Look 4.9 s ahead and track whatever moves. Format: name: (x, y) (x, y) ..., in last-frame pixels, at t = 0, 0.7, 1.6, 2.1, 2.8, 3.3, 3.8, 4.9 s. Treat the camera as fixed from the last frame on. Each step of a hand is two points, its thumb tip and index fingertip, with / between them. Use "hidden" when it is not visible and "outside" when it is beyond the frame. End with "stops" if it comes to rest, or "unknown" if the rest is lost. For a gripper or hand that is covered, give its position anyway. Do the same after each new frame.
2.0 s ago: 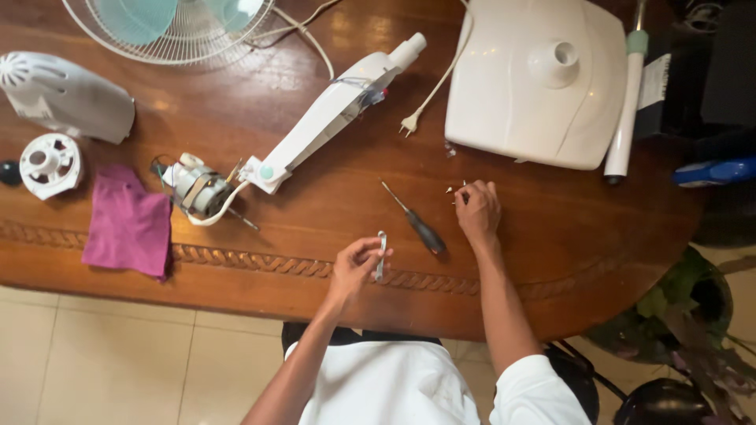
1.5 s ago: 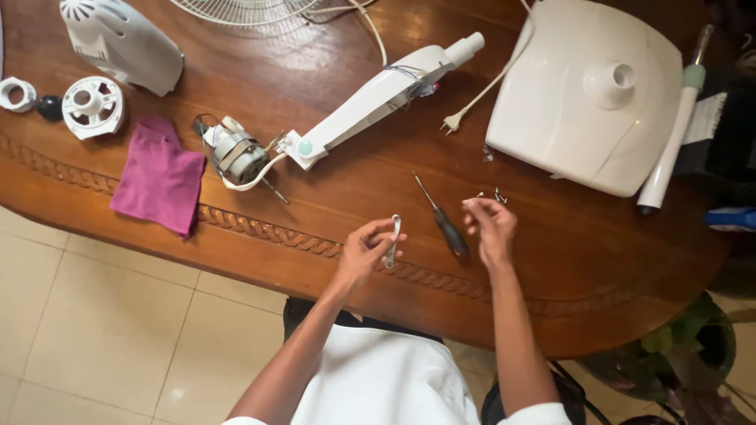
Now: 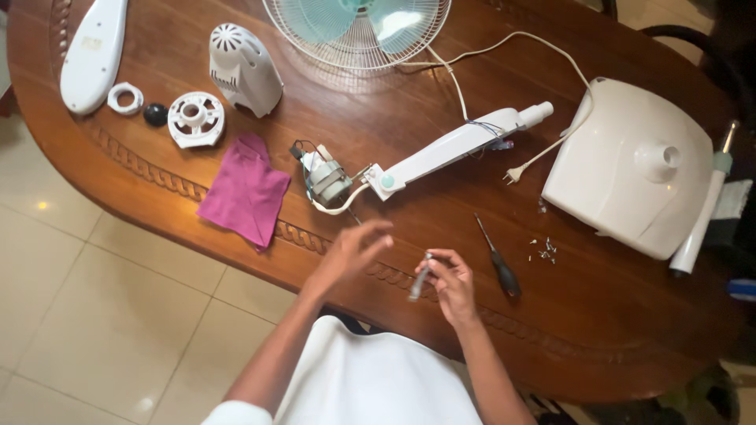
small metal link bar: (421, 277) (416, 297) (429, 224) (425, 227) (426, 233) (419, 223) hidden (399, 220)
small screw: (428, 255) (422, 279) (428, 218) (423, 220) (421, 216) stops
left hand: (388, 242)/(388, 224) (407, 194)/(397, 180) (440, 182)/(447, 196) (412, 217)/(436, 208) (411, 218)/(433, 206) (411, 219)/(433, 212) (412, 222)/(435, 214) (418, 212)/(436, 214)
right hand: (433, 263)/(430, 253) (421, 285)/(425, 277) (429, 231)/(437, 219) (422, 230)/(429, 219) (418, 228)/(433, 214) (418, 222)/(424, 216) stops

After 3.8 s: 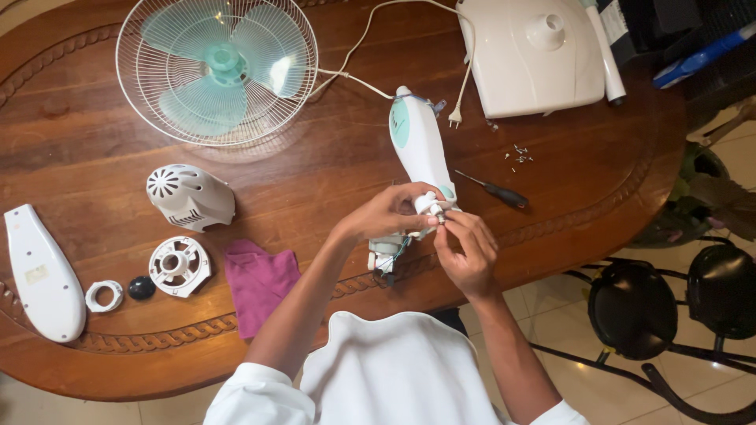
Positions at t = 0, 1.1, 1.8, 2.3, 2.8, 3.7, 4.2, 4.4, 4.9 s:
white fan column with wired motor: (419, 143) (420, 141) (420, 141) (422, 137) (432, 136) (441, 148) (436, 149) (433, 147) (436, 126)
black-handled screwdriver: (493, 189) (493, 189) (493, 189) (493, 189) (488, 186) (483, 216) (493, 214) (504, 210) (559, 243)
small metal link bar: hidden (429, 230) (434, 228) (433, 224) (441, 230) (458, 218) (460, 213) (469, 214) (487, 189)
left hand: (437, 223)/(445, 204) (436, 213)/(446, 203) (437, 210)/(446, 199) (437, 206)/(443, 198) (445, 199)/(443, 197) (455, 201)/(453, 195) (449, 196)/(451, 193) (446, 191)/(450, 193) (460, 172)/(463, 170)
right hand: (441, 223)/(446, 218) (442, 221)/(447, 213) (442, 219)/(449, 213) (436, 229)/(457, 216) (492, 207)/(497, 183) (457, 229)/(460, 224) (470, 225)/(471, 220) (491, 225)/(500, 210) (563, 259)/(568, 233)

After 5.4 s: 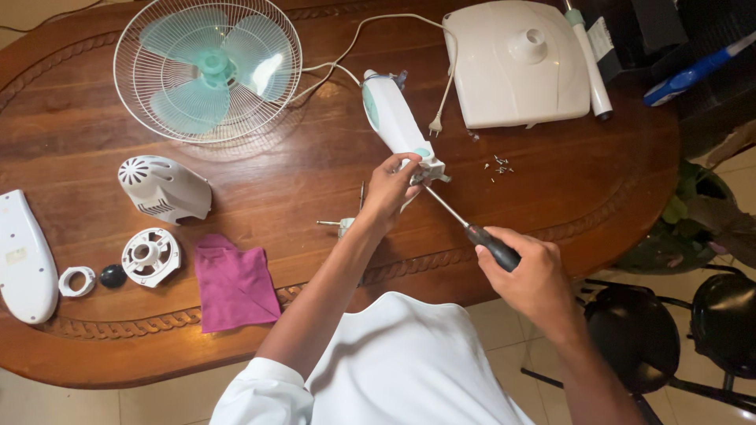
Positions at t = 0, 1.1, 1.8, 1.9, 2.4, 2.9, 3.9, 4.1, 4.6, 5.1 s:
white fan column with wired motor: (395, 119) (393, 119) (389, 114) (388, 114) (387, 115) (388, 108) (381, 99) stops
black-handled screwdriver: (472, 230) (474, 230) (457, 221) (456, 223) (460, 216) (460, 209) (459, 210) (456, 213) (451, 214) (443, 222)
small metal link bar: (441, 177) (441, 174) (436, 164) (435, 163) (430, 174) (421, 176) (413, 169) (416, 169) hidden hidden
left hand: (417, 161)/(420, 158) (416, 157)/(421, 157) (401, 151)/(411, 147) (400, 150)/(409, 147) (403, 161)/(409, 145) (401, 169)/(419, 149) (415, 158)/(427, 134) (415, 155)/(424, 131) (412, 173)/(418, 145) (409, 169)/(418, 147)
right hand: (481, 247)/(486, 227) (481, 262)/(503, 228) (464, 257)/(497, 233) (469, 270)/(511, 241) (467, 246)/(500, 224) (467, 243)/(489, 223) (464, 230)/(485, 236) (449, 239)/(483, 231) (455, 222)/(464, 225) (435, 240)/(454, 238)

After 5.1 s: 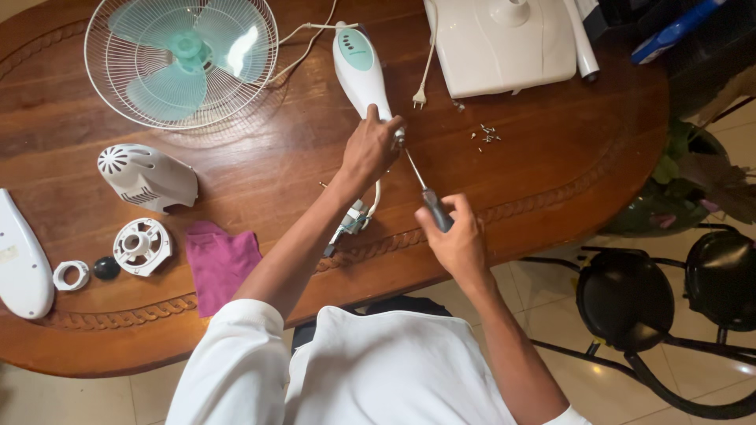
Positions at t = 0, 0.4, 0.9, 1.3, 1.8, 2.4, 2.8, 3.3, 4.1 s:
white fan column with wired motor: (361, 74) (359, 75) (358, 78) (357, 79) (357, 80) (363, 86) (364, 87) (374, 98) (372, 99)
black-handled screwdriver: (429, 196) (423, 191) (428, 194) (420, 201) (409, 201) (424, 205) (428, 206) (451, 178) (424, 180)
small metal link bar: hidden hidden hidden hidden hidden (395, 167) (399, 164) (413, 174) (404, 168)
left hand: (395, 146)/(403, 122) (391, 150)/(399, 118) (393, 149)/(396, 120) (391, 151)/(396, 125) (386, 158)/(389, 127) (393, 158)/(393, 134) (397, 161)/(394, 137) (405, 173)/(401, 146) (388, 170)/(398, 146)
right hand: (423, 215)/(443, 212) (428, 200)/(424, 214) (421, 212)/(435, 207) (419, 211)/(420, 216) (400, 222)/(415, 220) (419, 221)/(422, 216) (423, 227)/(426, 219) (429, 177)/(429, 172) (402, 184)/(400, 181)

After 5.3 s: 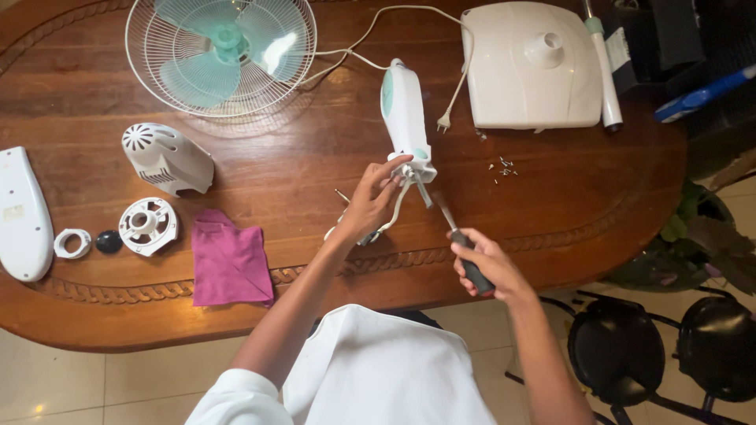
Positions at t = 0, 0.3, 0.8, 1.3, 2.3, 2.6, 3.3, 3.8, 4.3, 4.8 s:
black-handled screwdriver: (458, 238) (486, 224) (465, 221) (514, 222) (469, 227) (471, 175) (487, 170) (435, 206) (432, 238) (434, 238)
small metal link bar: (423, 194) (432, 191) (422, 190) (417, 187) (412, 187) (416, 189) (394, 194) (400, 200) (396, 197) (394, 197)
left hand: (400, 181)/(410, 160) (407, 177)/(418, 161) (398, 173)/(409, 160) (392, 172)/(401, 158) (390, 166)/(399, 152) (394, 169)/(405, 157) (388, 174)/(398, 160) (406, 186)/(407, 163) (404, 178)/(406, 158) (401, 180)/(403, 160)
right hand: (455, 249)/(450, 242) (479, 220)/(471, 220) (461, 239)/(451, 237) (464, 225)/(457, 220) (451, 246)/(443, 236) (450, 160)/(456, 170) (464, 157)/(466, 170) (408, 198)/(410, 195) (434, 245)/(428, 231) (437, 244)/(429, 230)

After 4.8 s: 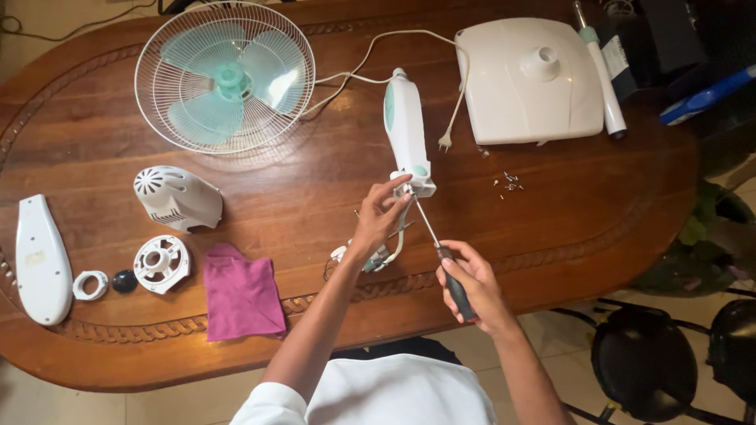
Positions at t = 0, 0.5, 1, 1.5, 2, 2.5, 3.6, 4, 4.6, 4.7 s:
right hand: (447, 261)/(438, 247) (451, 261)/(440, 250) (453, 264)/(438, 251) (455, 257)/(434, 250) (445, 262)/(435, 250) (444, 263)/(435, 251) (433, 267)/(426, 250) (436, 270)/(438, 264) (429, 263)/(420, 250) (425, 271)/(426, 254)

